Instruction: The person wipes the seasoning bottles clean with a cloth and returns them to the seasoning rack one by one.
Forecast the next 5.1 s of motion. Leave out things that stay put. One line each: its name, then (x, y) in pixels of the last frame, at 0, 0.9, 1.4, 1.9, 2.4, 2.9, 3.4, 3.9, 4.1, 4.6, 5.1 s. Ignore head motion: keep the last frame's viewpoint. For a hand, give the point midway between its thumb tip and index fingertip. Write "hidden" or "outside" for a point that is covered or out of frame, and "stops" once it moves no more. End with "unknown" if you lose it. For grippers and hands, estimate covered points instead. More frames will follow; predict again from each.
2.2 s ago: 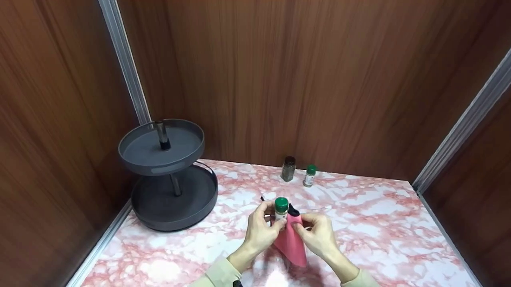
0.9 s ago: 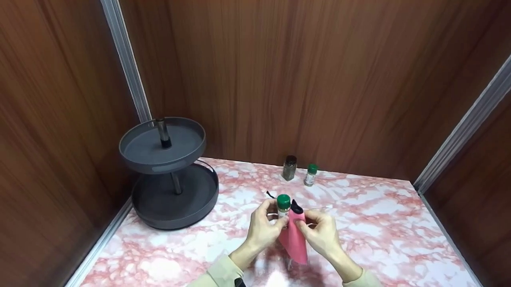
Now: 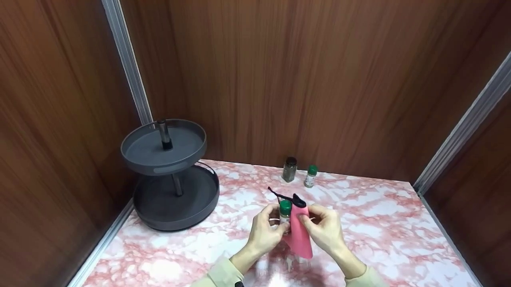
green-capped seasoning bottle: (285, 214) (286, 207) (279, 212) (269, 218) (263, 224) (263, 226) (263, 225) (260, 224) (262, 222) (272, 217) (279, 214)
left hand: (292, 213) (292, 207) (284, 211) (274, 217) (267, 223) (269, 224) (269, 225) (266, 222) (269, 221) (278, 216) (286, 214)

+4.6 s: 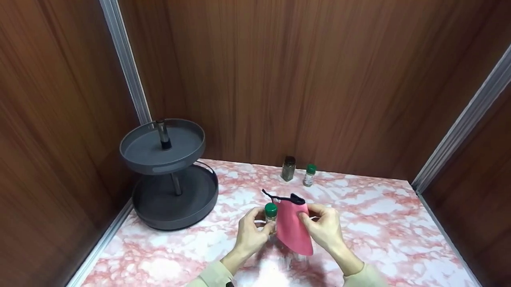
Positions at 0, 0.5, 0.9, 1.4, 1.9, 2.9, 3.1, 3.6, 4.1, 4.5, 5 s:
green-capped seasoning bottle: (271, 215) (277, 213) (278, 207) (278, 205) (281, 208) (280, 207) (280, 210) (281, 209) (282, 207) (277, 206) (275, 202)
pink cloth with black trim: (292, 226) (292, 230) (291, 234) (291, 237) (294, 230) (294, 233) (295, 231) (295, 238) (294, 240) (294, 235) (291, 231)
left hand: (277, 214) (284, 212) (285, 207) (285, 205) (288, 207) (288, 207) (288, 209) (288, 208) (289, 206) (284, 203) (280, 199)
right hand: (303, 208) (295, 210) (295, 216) (295, 215) (297, 211) (297, 212) (297, 211) (298, 217) (301, 221) (304, 215) (305, 210)

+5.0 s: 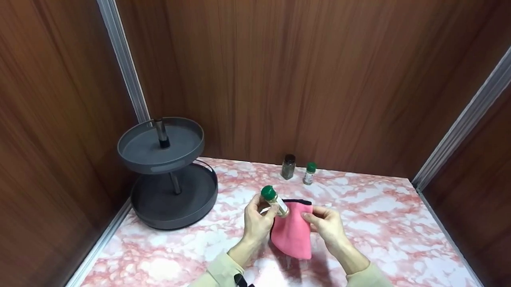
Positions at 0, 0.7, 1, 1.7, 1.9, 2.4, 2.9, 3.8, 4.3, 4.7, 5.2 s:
green-capped seasoning bottle: (275, 201) (276, 199) (276, 199) (278, 198) (278, 198) (275, 197) (278, 201) (255, 201) (249, 200) (244, 198) (235, 199)
pink cloth with black trim: (291, 230) (289, 228) (288, 230) (290, 230) (290, 230) (289, 231) (290, 231) (295, 235) (304, 237) stops
left hand: (281, 198) (281, 195) (281, 193) (283, 193) (282, 193) (280, 194) (282, 195) (261, 198) (255, 198) (251, 197) (242, 197)
right hand: (305, 209) (301, 206) (301, 209) (300, 207) (300, 207) (301, 209) (301, 207) (309, 211) (323, 218) (327, 220) (332, 221)

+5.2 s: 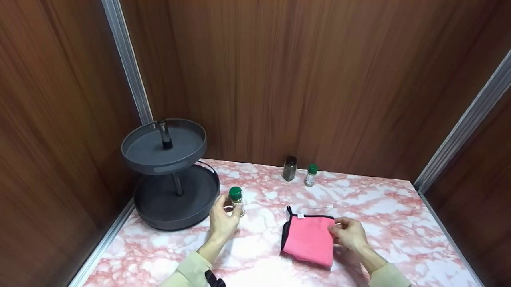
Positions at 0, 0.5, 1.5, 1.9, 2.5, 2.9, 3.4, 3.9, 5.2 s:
green-capped seasoning bottle: (236, 200) (227, 201) (205, 194) (196, 193) (184, 194) (184, 196) (185, 198) (185, 198) hidden
left hand: (243, 198) (233, 198) (210, 192) (200, 190) (189, 192) (189, 193) (191, 193) (190, 194) (207, 186)
right hand: (333, 222) (334, 218) (262, 218) (240, 217) (219, 216) (212, 214) (208, 210) (207, 207) (236, 200)

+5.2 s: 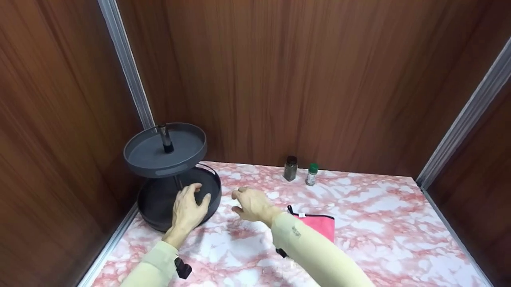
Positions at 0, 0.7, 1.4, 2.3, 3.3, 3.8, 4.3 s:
pink cloth with black trim: (318, 228) (318, 228) (318, 228) (318, 228) (306, 214) (310, 209) (314, 211)
left hand: (209, 187) (233, 187) (257, 185) (279, 178) (293, 165) (294, 167) (290, 168)
right hand: (237, 201) (273, 208) (314, 220) (334, 224) (330, 228) stops

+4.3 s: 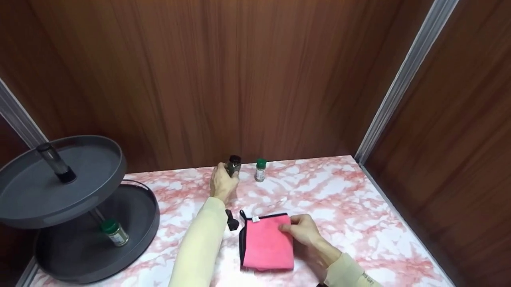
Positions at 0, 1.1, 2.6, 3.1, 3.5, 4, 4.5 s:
pink cloth with black trim: (267, 242) (276, 232) (258, 253) (260, 256) (259, 253) (261, 254) (263, 248)
black-capped jar of dark herbs: (233, 167) (223, 196) (233, 239) (234, 241) (234, 240) (235, 238) (238, 239)
left hand: (236, 167) (228, 195) (239, 236) (242, 238) stops
right hand: (283, 224) (287, 204) (257, 232) (259, 228) (258, 229) (261, 228) (263, 216)

